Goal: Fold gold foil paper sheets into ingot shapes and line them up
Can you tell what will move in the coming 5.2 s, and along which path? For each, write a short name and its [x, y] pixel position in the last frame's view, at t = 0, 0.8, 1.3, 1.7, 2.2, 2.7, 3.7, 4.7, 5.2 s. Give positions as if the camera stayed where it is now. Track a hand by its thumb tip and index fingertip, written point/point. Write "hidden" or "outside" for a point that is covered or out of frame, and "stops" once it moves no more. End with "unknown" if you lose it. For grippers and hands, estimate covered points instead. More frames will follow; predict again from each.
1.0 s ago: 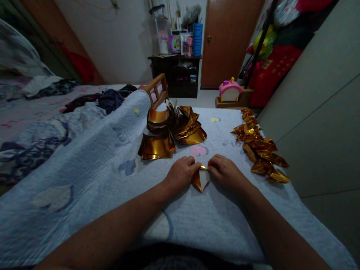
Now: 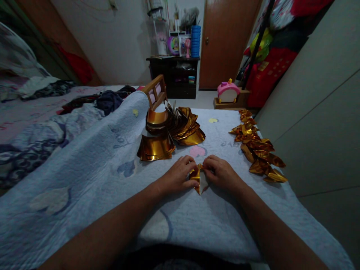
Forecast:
folded gold foil paper: [199, 178] [200, 179] [199, 180] [199, 176] [199, 172] [195, 169] [200, 156] stops
left hand: [197, 184]/[197, 175] [199, 185]/[198, 178] [197, 183]/[197, 176] [199, 178]/[200, 168] [198, 170]/[198, 162] [195, 164]/[190, 162] [195, 168]/[191, 163] [194, 162]/[194, 164] [195, 162]/[190, 163]
right hand: [207, 170]/[204, 173] [202, 167]/[204, 167] [203, 168]/[203, 170] [202, 164]/[202, 163] [206, 171]/[203, 168] [202, 172]/[199, 172] [209, 161]/[207, 160] [208, 161]/[206, 161] [207, 161]/[210, 162]

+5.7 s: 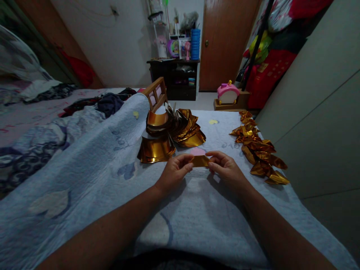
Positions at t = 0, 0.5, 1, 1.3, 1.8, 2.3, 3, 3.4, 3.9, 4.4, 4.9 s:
left hand: [196, 165]/[196, 158] [202, 168]/[198, 174] [201, 167]/[199, 173] [204, 172]/[202, 174] [197, 167]/[191, 173] [200, 166]/[198, 174] [199, 168]/[195, 174] [203, 169]/[200, 174] [203, 169]/[199, 175] [203, 173]/[201, 176] [202, 172]/[201, 168]
right hand: [206, 165]/[205, 156] [202, 168]/[204, 170] [200, 169]/[200, 169] [200, 170]/[200, 171] [223, 154]/[225, 161] [202, 166]/[203, 171] [204, 164]/[208, 171] [199, 168]/[200, 171] [205, 164]/[210, 171] [201, 172]/[201, 171] [204, 167]/[203, 171]

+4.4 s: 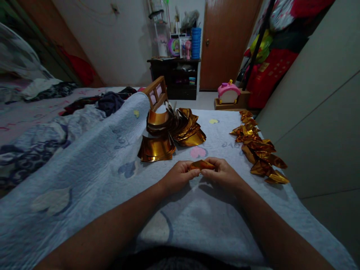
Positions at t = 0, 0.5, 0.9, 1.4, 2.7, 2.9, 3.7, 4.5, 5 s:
left hand: [203, 171]/[201, 175] [202, 171]/[201, 167] [199, 171]/[199, 162] [197, 162]/[199, 167] [197, 163]/[197, 162] [200, 168]/[198, 161] [196, 168]/[198, 161] [191, 165]/[198, 165] [196, 168]/[200, 168]
right hand: [201, 171]/[201, 170] [204, 166]/[203, 170] [206, 165]/[205, 168] [205, 167]/[205, 168] [207, 164]/[204, 166] [207, 165]/[204, 166] [207, 166]/[204, 167] [204, 167]/[203, 168] [204, 171]/[207, 170]

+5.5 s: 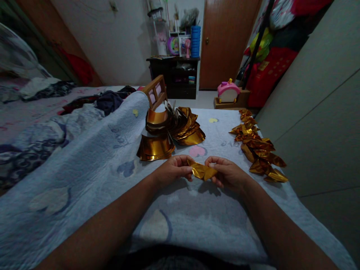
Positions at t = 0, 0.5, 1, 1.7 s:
folded gold foil paper: [203, 172] [201, 164] [200, 165] [200, 168]
right hand: [207, 164]/[207, 167] [210, 168]/[210, 168] [210, 171]/[209, 169] [209, 174]/[208, 173]

